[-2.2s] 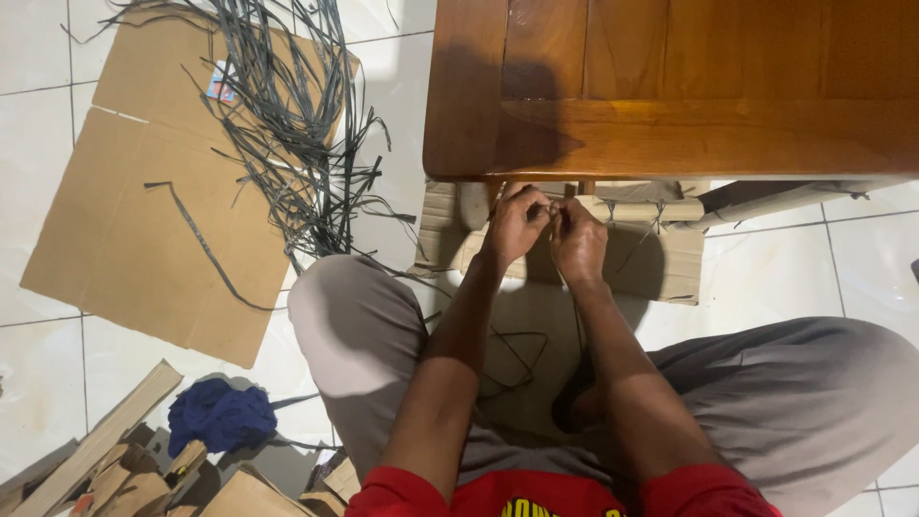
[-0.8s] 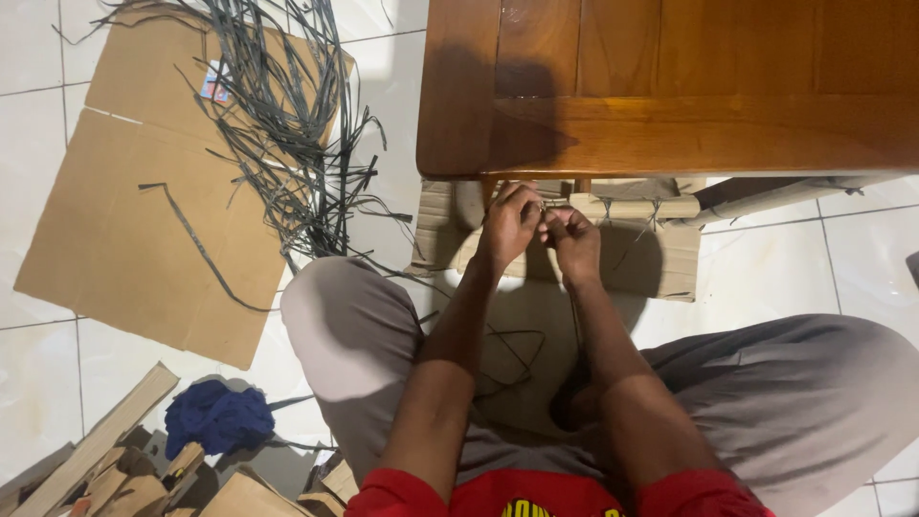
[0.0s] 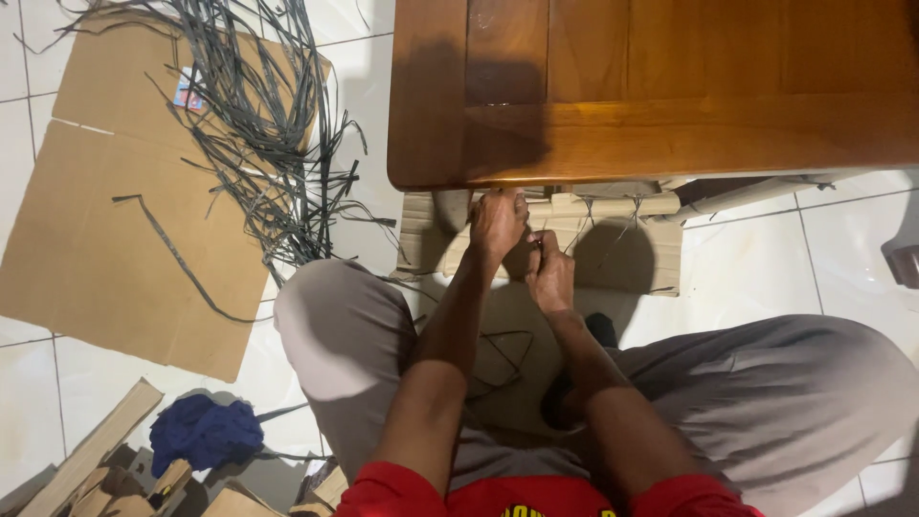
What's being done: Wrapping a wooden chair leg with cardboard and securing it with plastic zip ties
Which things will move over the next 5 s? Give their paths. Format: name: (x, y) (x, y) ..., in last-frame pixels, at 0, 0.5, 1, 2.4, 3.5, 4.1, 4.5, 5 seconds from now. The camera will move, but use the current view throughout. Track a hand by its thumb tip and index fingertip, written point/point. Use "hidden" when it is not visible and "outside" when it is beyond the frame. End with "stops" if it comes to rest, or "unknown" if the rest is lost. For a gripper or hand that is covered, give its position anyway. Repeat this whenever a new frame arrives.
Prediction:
wooden chair: (639, 103) (639, 103) (639, 103) (657, 77) outside (699, 11) (334, 245) (334, 245)
thin black plastic tie: (531, 227) (530, 224) (535, 228) (588, 200) stops
left hand: (521, 198)/(517, 202) (515, 201)/(524, 185) (522, 223)/(526, 195) (378, 110)/(450, 72) (533, 27)/(543, 18) (512, 104)/(511, 88) (474, 200)/(469, 198) (440, 273)/(432, 270)
right hand: (537, 250)/(531, 239) (536, 259)/(536, 258) (534, 270)/(533, 269) (751, 158)/(747, 150) (805, 33)/(801, 19) (822, 79)/(761, 86) (581, 226)/(566, 237) (462, 286)/(466, 286)

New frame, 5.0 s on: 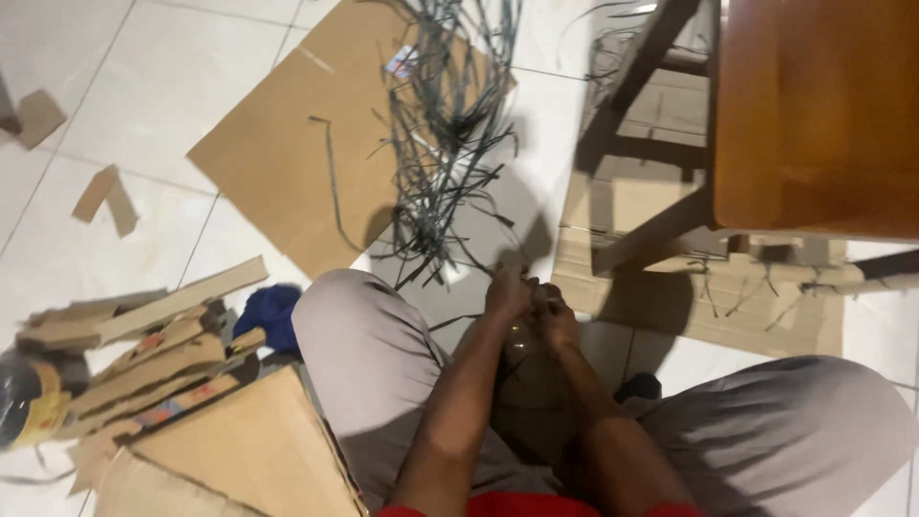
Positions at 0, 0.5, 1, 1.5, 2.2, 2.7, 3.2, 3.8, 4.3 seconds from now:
plain folded cardboard strip: (144, 376) (144, 376) (144, 376) (144, 376) (143, 366) (270, 311) (312, 305) (344, 279) (343, 279)
folded cardboard strip with blue and orange print: (169, 408) (169, 408) (169, 408) (169, 408) (152, 406) (277, 355) (289, 354) (295, 355) (365, 357)
black plastic tie strip: (531, 287) (460, 313) (409, 328) (386, 335) (387, 332) hidden hidden hidden hidden
left hand: (534, 279)/(525, 273) (455, 293)/(446, 287) (372, 328)/(370, 323) (267, 344)/(260, 339) (230, 352)/(214, 359) (370, 333)/(349, 318) (396, 329)/(372, 318) (376, 324)/(345, 312) (376, 334)/(369, 343)
right hand: (542, 301)/(543, 303) (466, 313)/(466, 315) (431, 326)/(435, 326) (420, 342)/(427, 342) (418, 338)/(426, 335) (391, 307)/(403, 291) (403, 299)/(402, 295) (421, 292)/(426, 290) (420, 296)/(421, 289)

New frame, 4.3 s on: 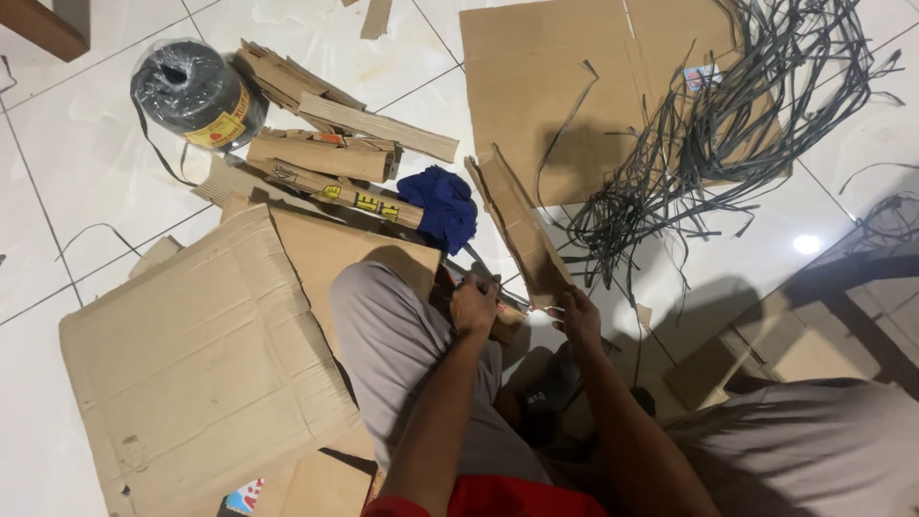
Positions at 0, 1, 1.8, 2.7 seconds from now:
plain folded cardboard strip: (520, 225) (488, 235) (826, 328) (906, 461)
left hand: (495, 286)/(482, 287) (490, 239)/(494, 236) (756, 372)/(748, 311) (790, 457)/(821, 383)
right hand: (561, 291)/(563, 284) (552, 325)/(540, 329) (756, 363)/(770, 351) (800, 432)/(853, 463)

